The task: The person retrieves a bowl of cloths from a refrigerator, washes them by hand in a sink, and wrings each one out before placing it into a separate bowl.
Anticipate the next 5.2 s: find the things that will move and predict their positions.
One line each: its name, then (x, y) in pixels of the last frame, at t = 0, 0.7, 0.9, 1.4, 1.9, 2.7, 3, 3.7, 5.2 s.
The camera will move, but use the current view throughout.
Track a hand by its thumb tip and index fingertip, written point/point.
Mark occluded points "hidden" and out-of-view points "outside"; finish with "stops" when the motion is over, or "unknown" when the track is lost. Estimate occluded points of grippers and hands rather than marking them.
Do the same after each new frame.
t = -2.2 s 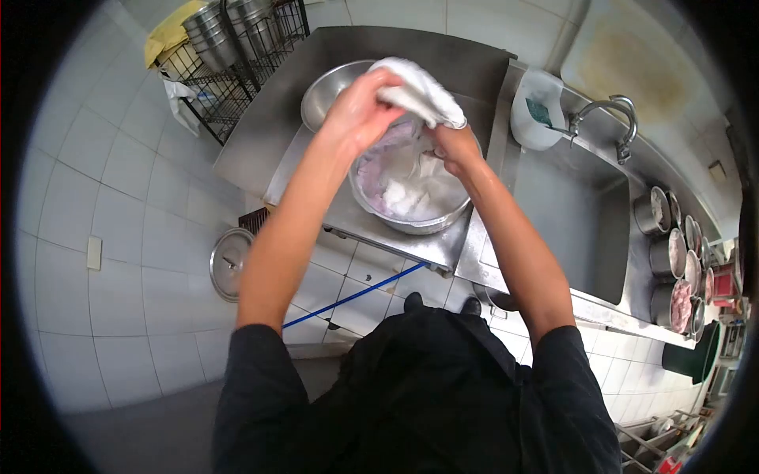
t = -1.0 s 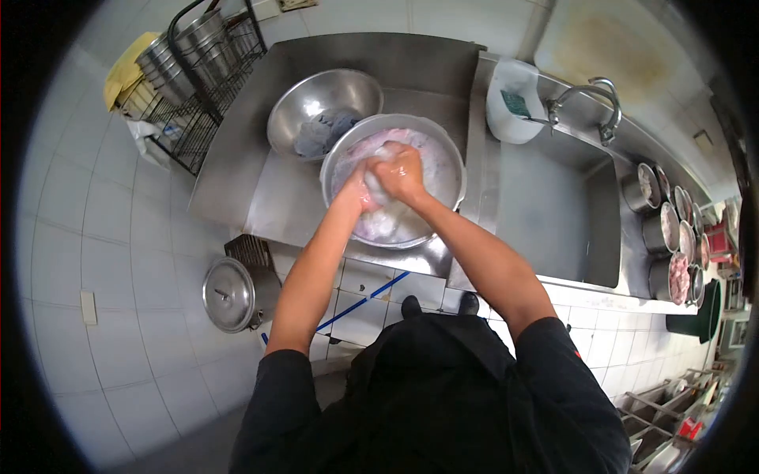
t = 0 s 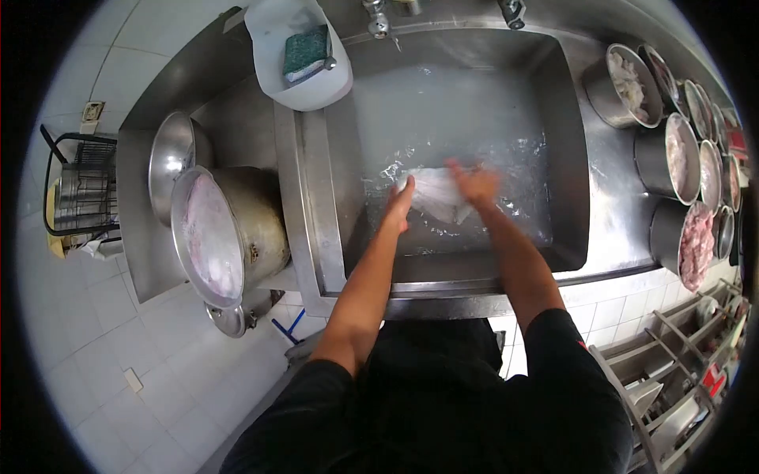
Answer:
white cloth: (439, 193) (439, 192) (435, 170) (434, 193) (405, 189) (425, 178) (415, 193) (391, 213) (450, 198)
left hand: (411, 178)/(407, 185) (405, 191)/(394, 187) (420, 173)/(429, 183) (410, 183)/(417, 189) (407, 178)/(426, 172) (412, 177)/(431, 170) (415, 181)/(422, 174) (406, 185)/(423, 183) (449, 209)/(454, 195)
right hand: (454, 170)/(475, 169) (477, 178)/(486, 183) (432, 178)/(445, 173) (461, 173)/(471, 181) (395, 216)/(408, 214) (408, 208)/(423, 194) (421, 198)/(436, 196) (364, 256)/(375, 241) (463, 224)/(469, 182)

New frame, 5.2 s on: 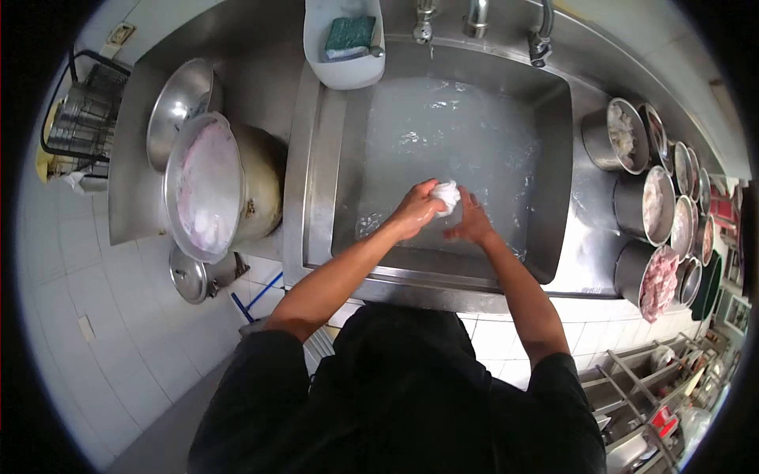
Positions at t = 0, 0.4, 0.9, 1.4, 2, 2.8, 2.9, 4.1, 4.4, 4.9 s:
white cloth: (445, 197) (422, 184) (466, 213) (439, 213) (435, 314) (605, 437) outside hidden hidden hidden
white cloth: hidden hidden (201, 234) (201, 234) hidden hidden hidden (217, 222) (151, 252) (148, 224)
left hand: (441, 206)/(448, 195) (391, 168)/(421, 168) (475, 210)/(462, 198) (447, 196)/(453, 205) (384, 258)/(391, 248) (425, 308)/(402, 295) (426, 308)/(402, 297) (209, 227)/(204, 218) (119, 224)/(126, 224) (109, 205)/(116, 197)
right hand: (448, 225)/(461, 189) (420, 197)/(435, 172) (481, 186)/(447, 184) (414, 217)/(426, 213) (471, 320)/(465, 305) (593, 437)/(599, 429) outside (305, 309)/(311, 294) (165, 258)/(163, 227) (160, 222)/(176, 212)

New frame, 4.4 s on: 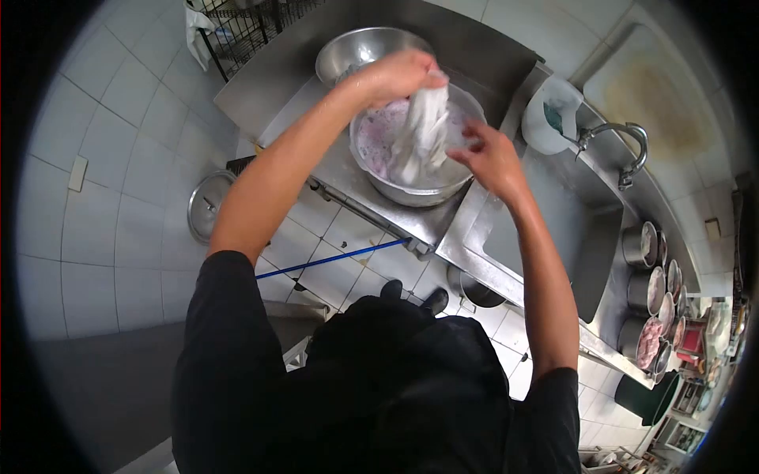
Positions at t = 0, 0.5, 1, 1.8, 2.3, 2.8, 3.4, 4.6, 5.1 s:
white cloth: (422, 130) (408, 109) (450, 58) (438, 64) (444, 86) (413, 114) (410, 126) (521, 247) (526, 246)
left hand: (447, 82)/(438, 89) (427, 58)/(415, 59) (415, 137)/(411, 91) (428, 133)/(423, 125) (421, 48)/(431, 55) (388, 84)/(404, 90) (412, 102)/(424, 110) (524, 217)/(515, 235) (534, 224)/(532, 234)
right hand: (456, 148)/(465, 128) (443, 120)/(458, 128) outside outside (434, 129)/(443, 118) (433, 116)/(427, 105) (430, 113)/(437, 114) (532, 224)/(530, 234) (544, 234)/(543, 241)

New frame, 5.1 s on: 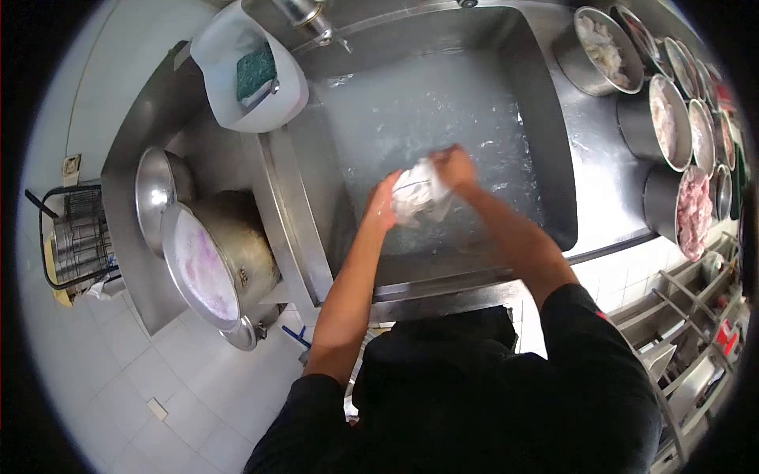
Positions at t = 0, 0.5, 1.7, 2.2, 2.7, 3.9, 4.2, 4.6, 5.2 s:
white cloth: (420, 193) (393, 174) (419, 192) (394, 184) (408, 177) (412, 199) (438, 239) (363, 225) (470, 277)
left hand: (398, 171)/(412, 175) (373, 153)/(399, 147) (396, 179)/(405, 181) (382, 165)/(407, 161) (377, 199)/(346, 195) (357, 173)/(403, 160) (449, 239)/(440, 210) (388, 218)/(411, 210) (465, 242)/(469, 231)
right hand: (434, 153)/(445, 155) (360, 225)/(362, 209) (427, 161)/(439, 157) (379, 210)/(386, 203) (462, 148)/(483, 138) (427, 233)/(426, 191) (484, 204)/(417, 207) (350, 238)/(355, 229) (484, 291)/(495, 277)

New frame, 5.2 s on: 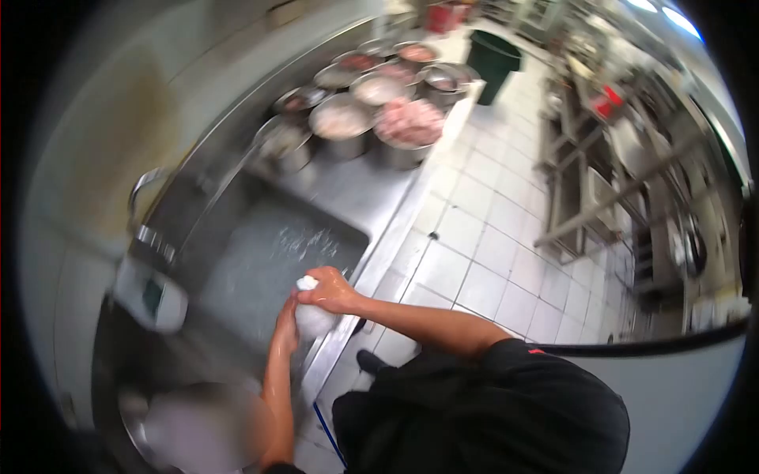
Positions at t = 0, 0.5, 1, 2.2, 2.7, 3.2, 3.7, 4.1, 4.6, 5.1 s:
white cloth: (313, 310) (505, 214) hidden hidden hidden hidden hidden hidden hidden hidden
pink-purple cloth: hidden hidden hidden (188, 433) (166, 473) (173, 457) (165, 450) (179, 456) (176, 453) (169, 441)
left hand: (297, 299)/(306, 296) (334, 297)/(327, 309) unknown
right hand: (305, 301)/(306, 291) (521, 205)/(513, 202) unknown

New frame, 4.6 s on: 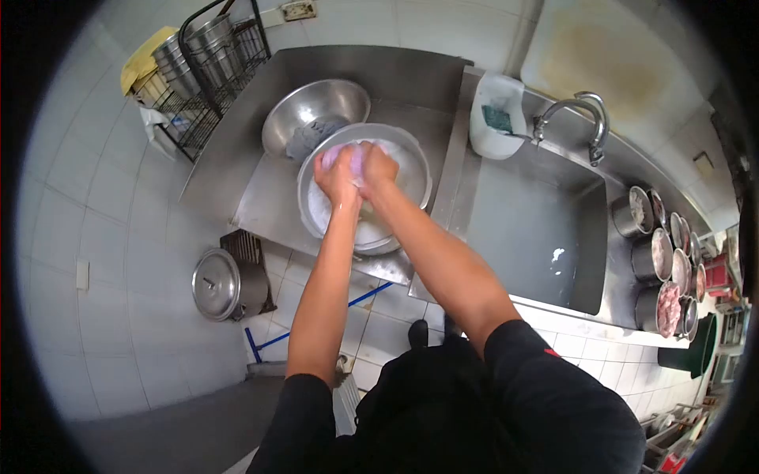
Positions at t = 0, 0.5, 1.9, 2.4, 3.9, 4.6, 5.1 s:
pink-purple cloth: (352, 162) (378, 155) (507, 259) (506, 252) (513, 253) (512, 256) (541, 226)
left hand: (351, 148)/(338, 147) (375, 138)/(370, 138) (492, 222)/(488, 227) (500, 232)/(506, 235) (502, 264)/(493, 238) (503, 254)/(500, 246) (540, 218)/(537, 213)
right hand: (366, 144)/(362, 152) (391, 138)/(385, 142) (530, 256)/(531, 257) (506, 249)/(505, 245) (530, 250)/(530, 256) (521, 266)/(522, 263) (549, 212)/(539, 211)

